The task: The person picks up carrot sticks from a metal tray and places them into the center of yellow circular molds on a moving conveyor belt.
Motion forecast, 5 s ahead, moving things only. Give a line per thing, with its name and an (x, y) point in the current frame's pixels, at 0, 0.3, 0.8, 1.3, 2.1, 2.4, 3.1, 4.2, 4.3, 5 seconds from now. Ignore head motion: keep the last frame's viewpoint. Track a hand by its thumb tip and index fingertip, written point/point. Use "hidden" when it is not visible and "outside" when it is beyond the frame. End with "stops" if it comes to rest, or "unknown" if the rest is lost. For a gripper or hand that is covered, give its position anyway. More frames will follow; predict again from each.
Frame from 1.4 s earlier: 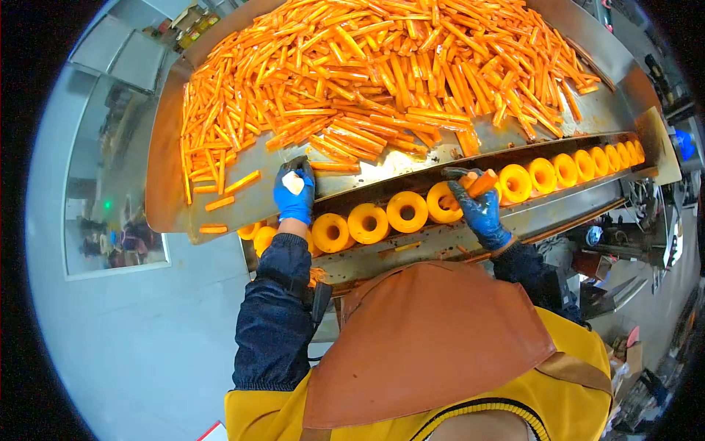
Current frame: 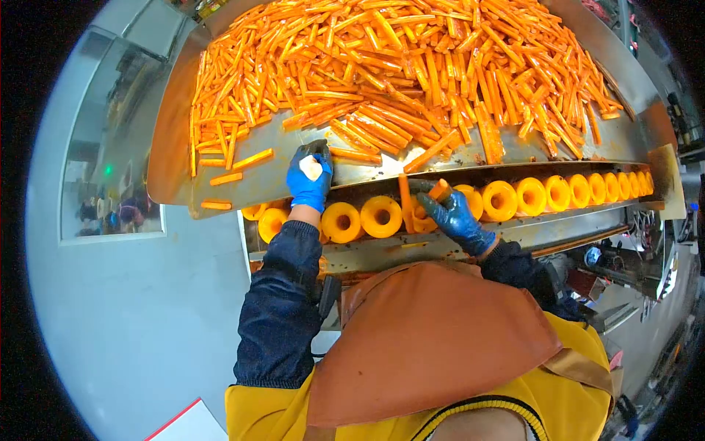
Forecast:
bunch of orange carrot sticks: (434, 195) (397, 218) hidden hidden hidden hidden hidden hidden hidden hidden
bunch of orange carrot sticks: (489, 138) (489, 138) (489, 138) (479, 121) (474, 192) (462, 201) hidden hidden hidden hidden
bunch of orange carrot sticks: (381, 126) (381, 126) (381, 126) (381, 126) (381, 126) (381, 126) (386, 100) (456, 190) (458, 190) (426, 191)
left hand: (324, 149)/(324, 143) (323, 149)/(323, 143) (324, 149)/(324, 143) (323, 149)/(323, 144) (324, 150)/(322, 145) (324, 149)/(322, 145) (323, 150)/(324, 144) (322, 150)/(322, 145) (321, 150)/(321, 144) (299, 157)/(300, 151)
right hand: (418, 204)/(415, 196) (395, 214)/(395, 200) (443, 158)/(441, 147) (480, 138)/(488, 127) (466, 195)/(468, 182) (439, 203)/(437, 190) (388, 119)/(395, 101) (443, 197)/(443, 192) (451, 194)/(450, 189) (410, 194)/(403, 182)

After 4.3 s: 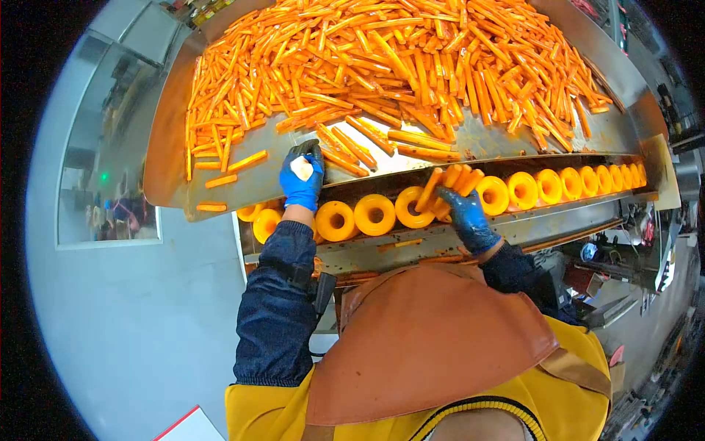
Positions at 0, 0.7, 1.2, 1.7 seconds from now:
bunch of orange carrot sticks: (449, 186) (417, 187) (396, 191) (342, 214)
left hand: (313, 150)/(314, 144) (292, 157)/(293, 151) stops
right hand: (442, 190)/(441, 184) (401, 190)/(395, 179) (374, 191)/(367, 186) (338, 218)/(342, 205)

